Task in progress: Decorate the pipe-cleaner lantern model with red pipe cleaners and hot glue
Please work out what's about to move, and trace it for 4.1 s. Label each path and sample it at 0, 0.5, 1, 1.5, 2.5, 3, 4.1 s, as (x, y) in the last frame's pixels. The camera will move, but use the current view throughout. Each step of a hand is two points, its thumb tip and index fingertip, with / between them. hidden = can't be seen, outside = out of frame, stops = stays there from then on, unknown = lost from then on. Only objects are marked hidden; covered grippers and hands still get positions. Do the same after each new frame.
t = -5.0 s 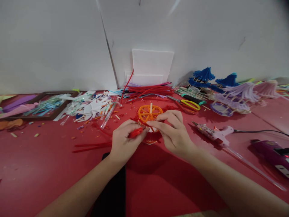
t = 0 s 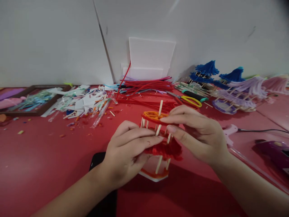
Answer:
orange and red pipe-cleaner lantern model: (157, 145) (155, 126) (152, 127) (151, 127) (153, 127) (152, 127) (154, 124)
left hand: (147, 141)/(161, 140) (153, 146)/(157, 140) (152, 135)/(150, 135) (153, 135)/(151, 138) (155, 135)/(152, 138) (154, 135)/(150, 138) (154, 156)/(139, 111)
right hand: (169, 128)/(160, 122) (166, 130)/(157, 129) (161, 134)/(155, 132) (158, 134)/(153, 134) (158, 133)/(150, 133) (158, 134)/(150, 134) (167, 123)/(166, 121)

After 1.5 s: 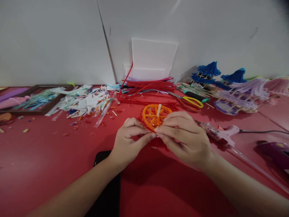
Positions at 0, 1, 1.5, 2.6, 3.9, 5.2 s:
left hand: (156, 135)/(154, 137) (158, 135)/(154, 137) (157, 134)/(153, 137) (157, 155)/(143, 111) (152, 133)/(157, 125) (150, 129)/(155, 127)
right hand: (161, 133)/(156, 133) (161, 132)/(154, 132) (161, 134)/(154, 133) (169, 123)/(169, 121) (163, 131)/(162, 135) (165, 131)/(162, 131)

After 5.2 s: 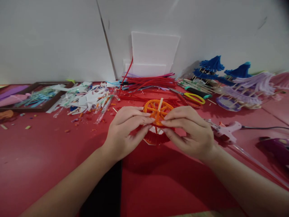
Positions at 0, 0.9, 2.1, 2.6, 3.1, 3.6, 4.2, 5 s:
orange and red pipe-cleaner lantern model: (157, 123) (157, 123) (155, 123) (156, 123) (156, 123) (164, 142) (156, 144) (160, 142)
left hand: (150, 125)/(155, 122) (148, 126)/(154, 124) (124, 106)/(123, 115) (150, 121)/(153, 121) (151, 123)/(155, 119) (162, 116)/(159, 111) (162, 125)/(156, 134) (160, 126)/(161, 132)
right hand: (165, 127)/(162, 127) (166, 127)/(162, 127) (166, 127)/(162, 128) (167, 126)/(160, 128) (167, 126)/(161, 126) (173, 119)/(171, 117) (165, 117)/(162, 115) (239, 129)/(224, 120)

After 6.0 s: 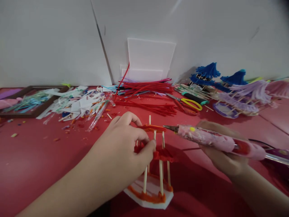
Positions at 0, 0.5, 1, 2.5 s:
orange and red pipe-cleaner lantern model: (153, 160) (154, 162) (154, 162) (157, 167)
pink hot glue gun: (211, 143) (205, 148) (205, 147) (208, 145)
left hand: (154, 139)/(143, 155) (156, 142)/(151, 151) (156, 142)/(151, 152) (156, 145)/(157, 152)

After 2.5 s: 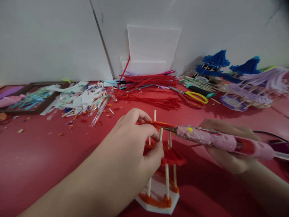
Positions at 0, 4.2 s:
orange and red pipe-cleaner lantern model: (162, 162) (169, 171)
pink hot glue gun: (217, 139) (252, 121)
left hand: (160, 140)/(161, 146) (161, 150)/(162, 160)
right hand: (207, 141)/(201, 140) (223, 127)/(217, 118)

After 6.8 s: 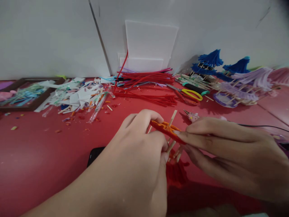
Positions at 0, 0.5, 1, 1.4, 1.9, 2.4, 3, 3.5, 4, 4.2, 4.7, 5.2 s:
orange and red pipe-cleaner lantern model: (172, 154) (163, 120) (160, 120) (159, 119) (159, 118) (160, 118) (161, 118) (158, 111) (152, 113) (151, 114) (150, 109) (149, 112)
pink hot glue gun: (194, 118) (194, 118) (194, 118) (194, 118) (194, 118) (194, 118) (194, 118) (194, 118) (203, 120) (208, 117) (239, 74) (239, 74)
left hand: (161, 151)/(165, 155) (161, 125)/(163, 128) (149, 128)/(160, 119) (151, 125)/(159, 120) (151, 124)/(156, 119) (154, 127)/(156, 122) (150, 126)/(152, 114) (161, 124)/(154, 89) (162, 133)/(143, 93) (164, 140)/(139, 95) (158, 128)/(142, 102) (145, 123)/(136, 98)
right hand: (190, 144)/(175, 145) (185, 119)/(170, 116) (176, 128)/(167, 121) (173, 124)/(165, 121) (173, 124)/(165, 122) (175, 126)/(165, 120) (195, 112)/(188, 120) (205, 107)/(209, 123) (218, 121)/(209, 119) (220, 113)/(210, 114) (165, 94)/(150, 90) unknown

